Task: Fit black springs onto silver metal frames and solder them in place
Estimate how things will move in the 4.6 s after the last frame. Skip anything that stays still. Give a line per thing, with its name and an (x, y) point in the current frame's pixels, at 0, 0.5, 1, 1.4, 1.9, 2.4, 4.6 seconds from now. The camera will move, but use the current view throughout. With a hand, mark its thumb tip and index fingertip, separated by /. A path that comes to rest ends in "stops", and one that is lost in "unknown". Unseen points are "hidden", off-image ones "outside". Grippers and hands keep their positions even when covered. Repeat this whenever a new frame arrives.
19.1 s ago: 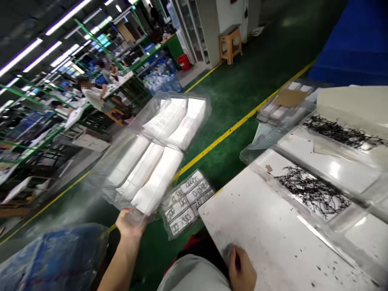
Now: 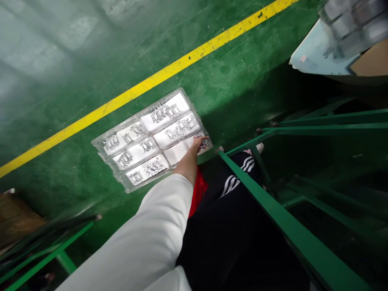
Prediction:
white paper liner sheet: (180, 151) (180, 151) (180, 151) (180, 151) (180, 151) (180, 151) (190, 147)

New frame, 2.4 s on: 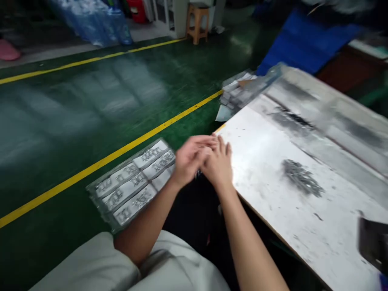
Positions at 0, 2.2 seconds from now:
white paper liner sheet: (163, 179) (172, 173)
left hand: (204, 152)/(208, 143) (170, 177)/(165, 171)

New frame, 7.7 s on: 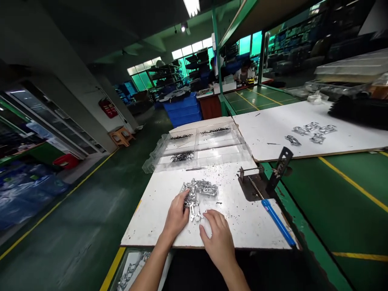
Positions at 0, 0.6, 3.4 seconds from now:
bunch of silver metal frames: (192, 200) (181, 200) (174, 205)
left hand: (184, 208)/(190, 190) (174, 201)/(177, 194) (172, 207)/(171, 197)
right hand: (204, 225)/(202, 215) (199, 224)/(204, 210) (177, 153)/(177, 156)

